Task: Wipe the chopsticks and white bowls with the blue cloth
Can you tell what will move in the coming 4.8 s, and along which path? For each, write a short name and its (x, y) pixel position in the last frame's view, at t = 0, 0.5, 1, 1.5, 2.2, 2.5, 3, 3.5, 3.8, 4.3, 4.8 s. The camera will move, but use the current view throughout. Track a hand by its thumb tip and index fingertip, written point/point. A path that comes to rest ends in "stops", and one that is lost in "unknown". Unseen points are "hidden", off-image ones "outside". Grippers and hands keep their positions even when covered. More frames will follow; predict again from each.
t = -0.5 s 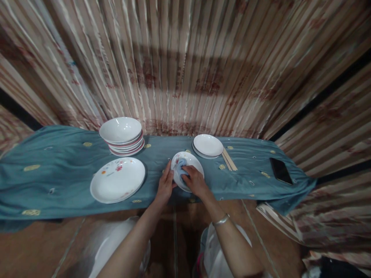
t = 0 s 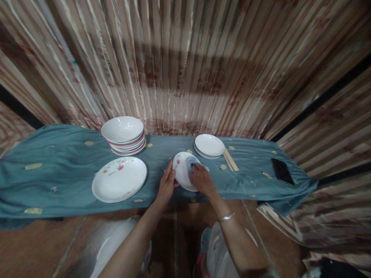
blue cloth: (194, 164) (190, 177) (178, 171) (183, 158) (202, 170) (201, 182) (188, 191) (183, 191) (188, 188) (186, 186) (174, 166)
right hand: (192, 174)/(189, 170) (195, 185)/(189, 176) (182, 181)/(176, 169) (183, 167)/(181, 156) (199, 178)/(197, 176) (198, 184)/(194, 184) (183, 183)/(177, 178) (179, 187)/(174, 176) (189, 195)/(181, 186) (186, 196)/(179, 185) (174, 174)/(170, 163)

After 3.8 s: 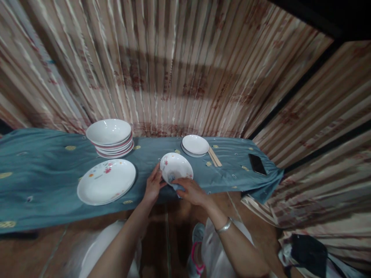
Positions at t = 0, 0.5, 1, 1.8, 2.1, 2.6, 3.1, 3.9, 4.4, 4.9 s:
small white floral bowl: (176, 170) (175, 171) (177, 171) (175, 170) (175, 172) (173, 172) (175, 169) (175, 164) (170, 168) (165, 166)
blue cloth: (176, 185) (175, 183) (163, 165) (187, 170) (180, 181) (189, 172) (199, 166) (171, 158) (176, 151) (172, 156)
left hand: (163, 169)/(160, 163) (161, 170)/(158, 164) (163, 171)/(159, 164) (164, 172)/(160, 164) (161, 173)/(159, 166) (165, 182)/(164, 173) (180, 185)/(180, 183) (159, 169)/(161, 170) (159, 164)/(162, 165) (152, 163)/(157, 161)
right hand: (178, 190)/(170, 183) (175, 192)/(168, 182) (163, 173)/(159, 162) (184, 176)/(180, 172) (181, 187)/(174, 182) (190, 169)/(187, 168) (203, 162)/(200, 162) (161, 172)/(161, 155) (174, 160)/(174, 146) (179, 156)/(178, 149)

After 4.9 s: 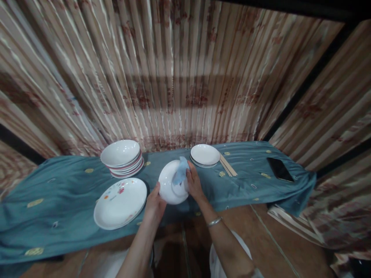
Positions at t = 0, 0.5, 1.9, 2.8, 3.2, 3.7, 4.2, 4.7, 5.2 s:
blue cloth: (181, 171) (179, 168) (178, 173) (192, 173) (191, 180) (181, 187) (171, 184) (176, 173) (176, 171)
left hand: (161, 180)/(167, 178) (162, 180)/(167, 175) (167, 180)/(171, 177) (167, 179)/(171, 177) (162, 182)/(166, 176) (162, 183)/(166, 176) (165, 185)/(166, 178) (168, 183)/(172, 179) (175, 189)/(176, 180)
right hand: (189, 170)/(187, 162) (176, 178)/(177, 164) (172, 189)/(173, 172) (191, 178)/(195, 166) (188, 188)/(192, 175) (180, 204)/(177, 188) (173, 201)/(167, 185) (173, 184)/(172, 172) (174, 187)/(170, 175)

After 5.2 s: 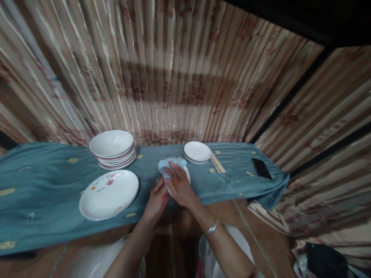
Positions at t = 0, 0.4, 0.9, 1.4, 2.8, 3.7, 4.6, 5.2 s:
blue cloth: (171, 165) (183, 164) (189, 177) (176, 182) (177, 175) (181, 180) (181, 167) (186, 181)
left hand: (169, 182)/(170, 174) (173, 188)/(175, 178) (165, 181)/(163, 177) (163, 182)/(163, 179) (164, 182)/(164, 179) (162, 181)/(160, 180) (168, 183)/(169, 179) (165, 182)/(164, 180)
right hand: (168, 180)/(164, 168) (182, 165)/(178, 160) (188, 179)/(187, 172) (170, 199)/(169, 182) (170, 184)/(170, 171) (177, 190)/(174, 180) (176, 171)/(175, 162) (187, 181)/(188, 173)

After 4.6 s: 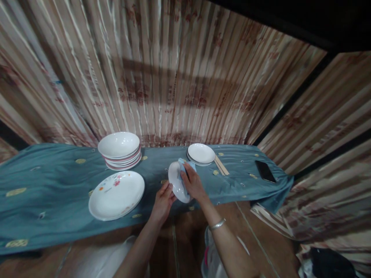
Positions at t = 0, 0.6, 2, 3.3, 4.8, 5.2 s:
small white floral bowl: (180, 182) (178, 182) (188, 187) (180, 184) (179, 183) (176, 184)
blue cloth: (186, 168) (191, 182) (190, 169) hidden (174, 184) (190, 186)
left hand: (174, 184)/(175, 180) (171, 183)/(169, 181) (186, 193)/(189, 187) (172, 186)/(172, 184) (166, 183)/(169, 181) (168, 183)/(167, 181)
right hand: (182, 172)/(181, 163) (192, 182)/(192, 174) (186, 180)/(182, 168) unknown

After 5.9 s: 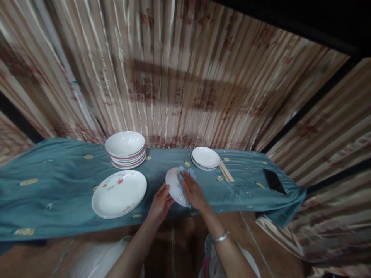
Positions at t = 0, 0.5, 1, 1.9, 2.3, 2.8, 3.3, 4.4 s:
small white floral bowl: (180, 187) (184, 185) (185, 186) (184, 186) (183, 184) (191, 189) (197, 191) (178, 180)
blue cloth: (186, 177) (184, 178) (189, 183) (196, 192) (191, 191) (190, 175) (207, 172) (190, 195)
left hand: (172, 185)/(171, 183) (176, 186)/(175, 184) (179, 186)/(178, 184) (176, 185)/(175, 185) (177, 185)/(176, 185) (187, 194)/(189, 188) (193, 200)/(195, 195) (173, 181)/(172, 180)
right hand: (183, 181)/(180, 173) (181, 189)/(179, 177) unknown

